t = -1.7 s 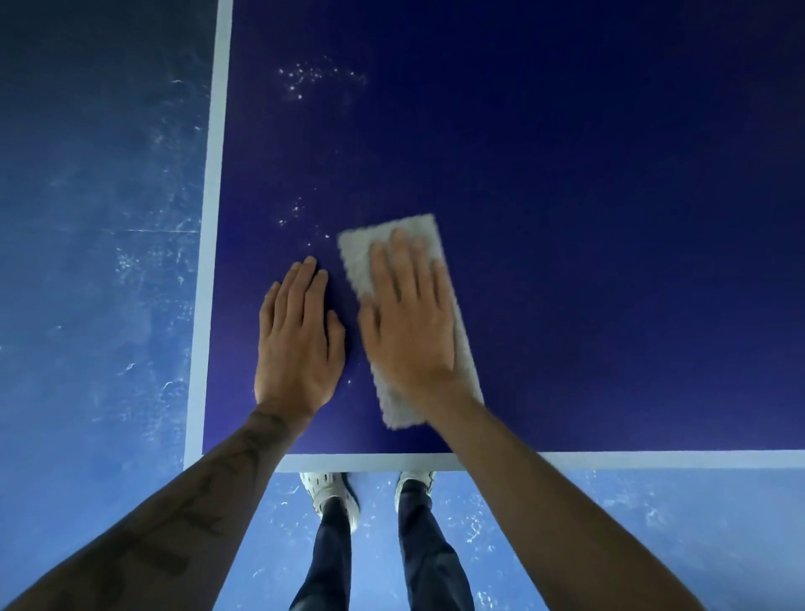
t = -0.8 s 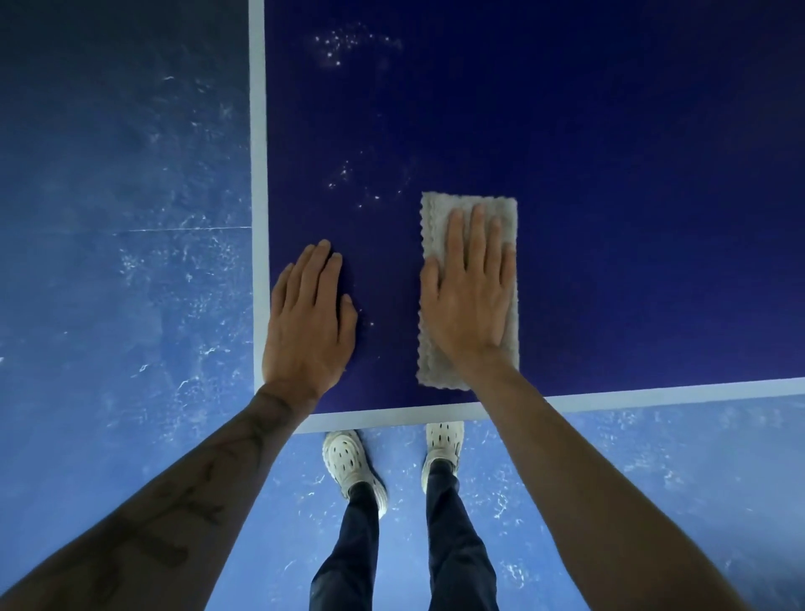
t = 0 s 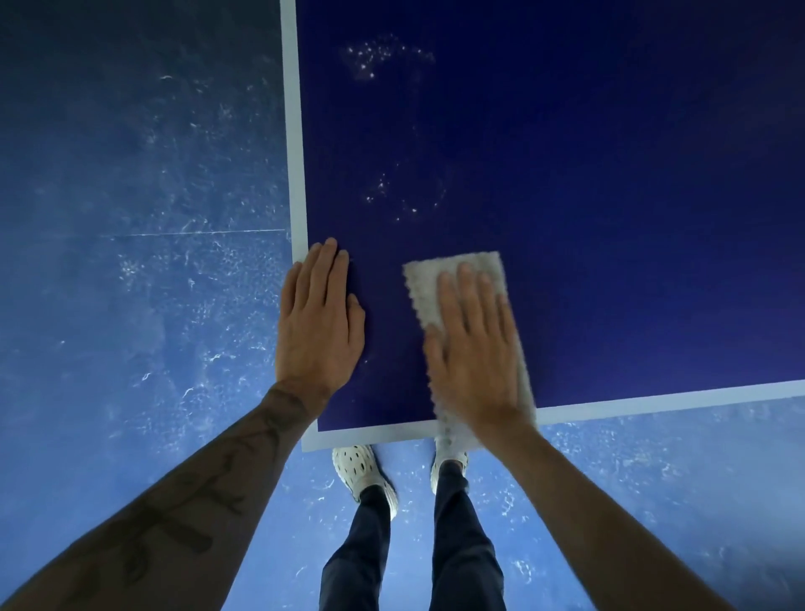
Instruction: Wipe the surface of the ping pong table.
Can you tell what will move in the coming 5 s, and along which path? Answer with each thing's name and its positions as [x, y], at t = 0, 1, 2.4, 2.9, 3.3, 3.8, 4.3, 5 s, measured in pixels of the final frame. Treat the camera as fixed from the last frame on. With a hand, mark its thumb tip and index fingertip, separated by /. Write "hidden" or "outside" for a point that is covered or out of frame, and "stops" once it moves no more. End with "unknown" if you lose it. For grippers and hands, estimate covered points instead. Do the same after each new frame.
light gray cleaning cloth: [469, 350] [477, 234] [395, 20] outside outside [446, 132] [412, 313] [358, 333]
left hand: [344, 293]/[332, 252] [352, 221]/[334, 180] [342, 149]/[322, 114] [343, 150]/[324, 115] [342, 149]/[322, 116] [344, 146]/[323, 109] [329, 188]/[322, 152] [313, 185]/[321, 151]
right hand: [437, 325]/[454, 273] [440, 209]/[453, 160] outside outside outside [413, 106]/[426, 63] [395, 276]/[424, 237] [368, 300]/[423, 308]

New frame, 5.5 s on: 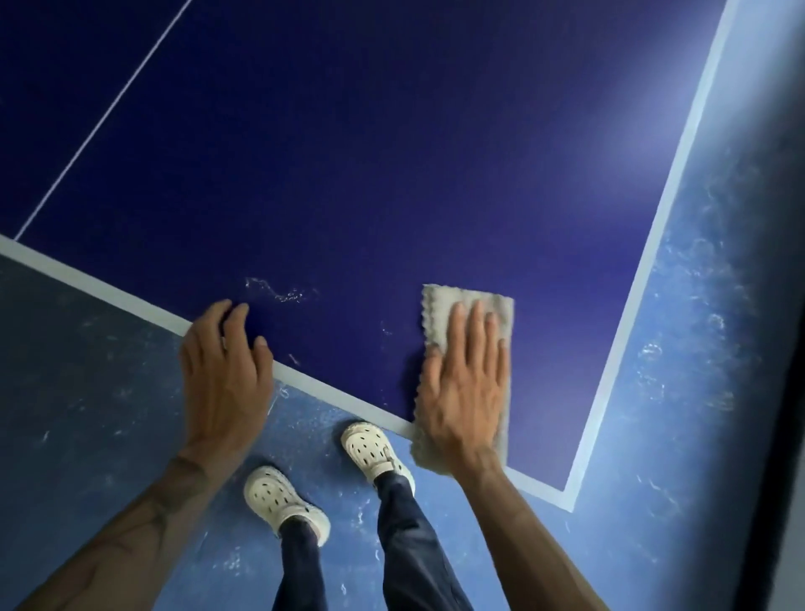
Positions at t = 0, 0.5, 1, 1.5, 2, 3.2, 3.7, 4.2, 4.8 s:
light gray cleaning cloth: [463, 380] [361, 333] [249, 309] [202, 272] [143, 244] outside outside outside outside
left hand: [251, 339]/[233, 312] [196, 318]/[184, 290] [162, 319]/[178, 287] [74, 275]/[105, 246] outside outside outside outside outside
right hand: [442, 354]/[468, 310] [338, 303]/[371, 263] [222, 275]/[261, 235] [183, 240]/[232, 213] [139, 210]/[190, 193] outside/[11, 140] outside/[30, 145] [6, 74]/[37, 111] outside/[37, 48]

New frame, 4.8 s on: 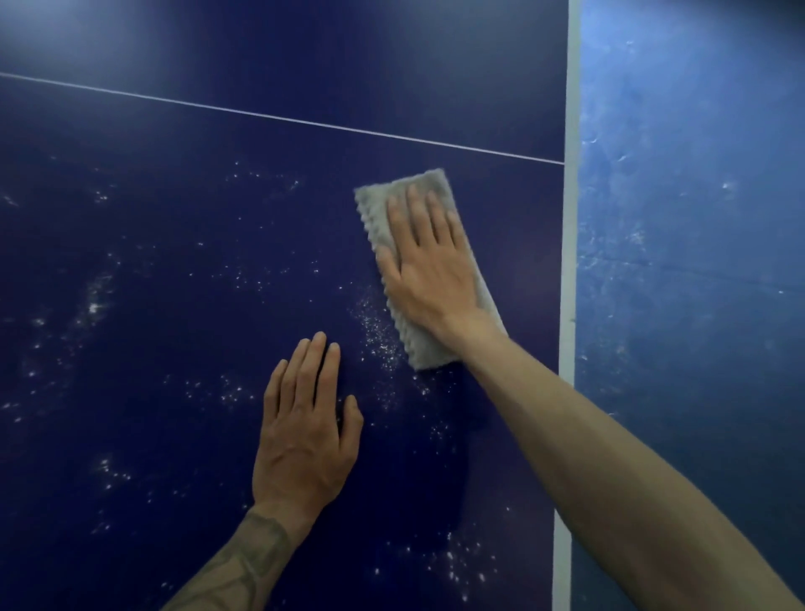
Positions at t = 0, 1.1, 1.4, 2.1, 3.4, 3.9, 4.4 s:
light gray cleaning cloth: [428, 267] [460, 334] [468, 289] [492, 373] [378, 423] [397, 431] [415, 437]
left hand: [343, 396]/[324, 349] [342, 397]/[323, 349] [341, 396]/[324, 349] [341, 395]/[322, 348] [304, 488]/[291, 433] stops
right hand: [389, 243]/[405, 190] [417, 305]/[434, 251] [435, 252]/[466, 206] [453, 340]/[472, 287] [332, 400]/[345, 339] [352, 403]/[374, 342] [370, 406]/[394, 346]

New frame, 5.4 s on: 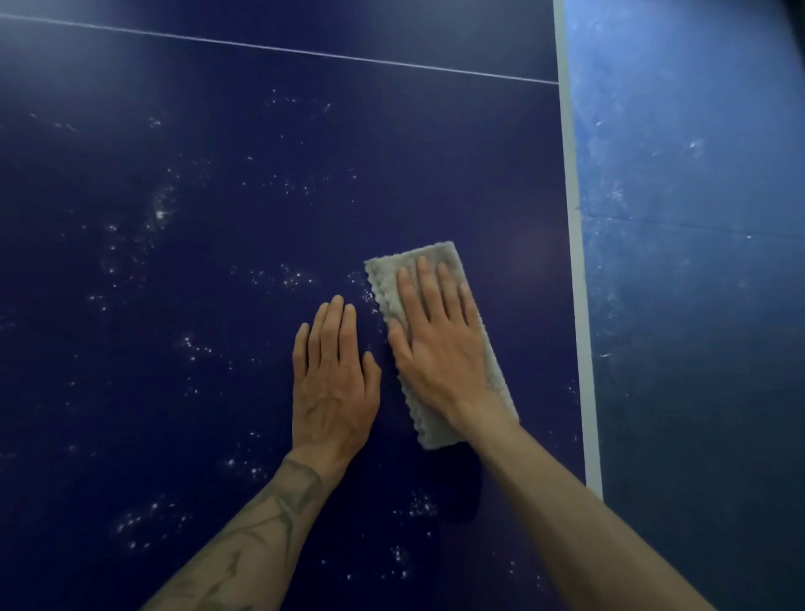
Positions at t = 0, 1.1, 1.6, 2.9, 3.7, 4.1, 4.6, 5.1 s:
light gray cleaning cloth: [439, 344] [519, 408] [563, 412] [437, 457] [479, 432] [548, 449] [570, 492] [576, 542]
left hand: [357, 356]/[339, 313] [345, 419]/[326, 371] [347, 419]/[326, 370] [309, 482]/[299, 432] [312, 483]/[302, 432] stops
right hand: [401, 318]/[415, 267] [478, 374]/[500, 324] [528, 375]/[552, 327] [394, 434]/[406, 376] [441, 398]/[475, 350] [514, 413]/[548, 367] [542, 452]/[574, 404] [542, 496]/[576, 446]

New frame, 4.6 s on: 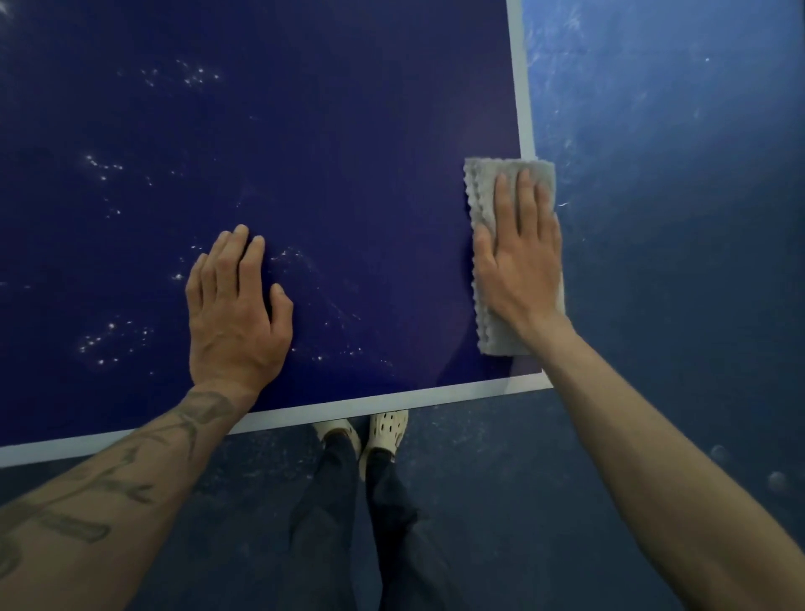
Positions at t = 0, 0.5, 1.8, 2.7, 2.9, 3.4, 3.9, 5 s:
light gray cleaning cloth: [516, 257] [521, 296] [265, 356] [191, 301] [264, 323] [235, 274] [229, 205] [226, 124]
left hand: [272, 285]/[248, 239] [272, 286]/[248, 240] [90, 289]/[67, 240] [86, 290]/[66, 239] [88, 288]/[69, 239] [78, 283]/[64, 235] [38, 168]/[6, 117] [17, 135]/outside
right hand: [488, 224]/[516, 173] [490, 263]/[519, 213] [223, 330]/[246, 270] [146, 268]/[173, 209] [225, 289]/[253, 233] [193, 241]/[216, 183] [184, 178]/[200, 115] [182, 88]/[207, 25]

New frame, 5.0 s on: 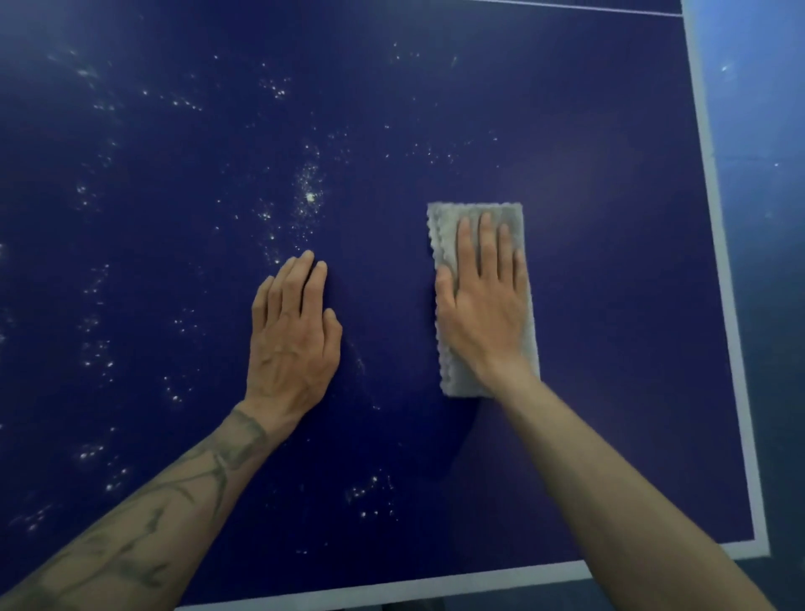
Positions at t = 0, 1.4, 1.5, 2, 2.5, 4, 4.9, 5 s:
light gray cleaning cloth: [484, 299] [483, 191] [473, 154] [438, 103] [401, 89] [327, 118] [363, 184] [329, 197]
left hand: [319, 307]/[310, 265] [330, 265]/[316, 223] [330, 267]/[317, 223] [331, 267]/[319, 224] [331, 268]/[317, 224] [230, 285]/[210, 240] stops
right hand: [451, 267]/[478, 218] [449, 162]/[472, 113] [441, 121]/[472, 73] [401, 69]/[428, 20] [358, 60]/[378, 10] [280, 84]/[307, 34] [322, 153]/[348, 103] [283, 169]/[304, 116]

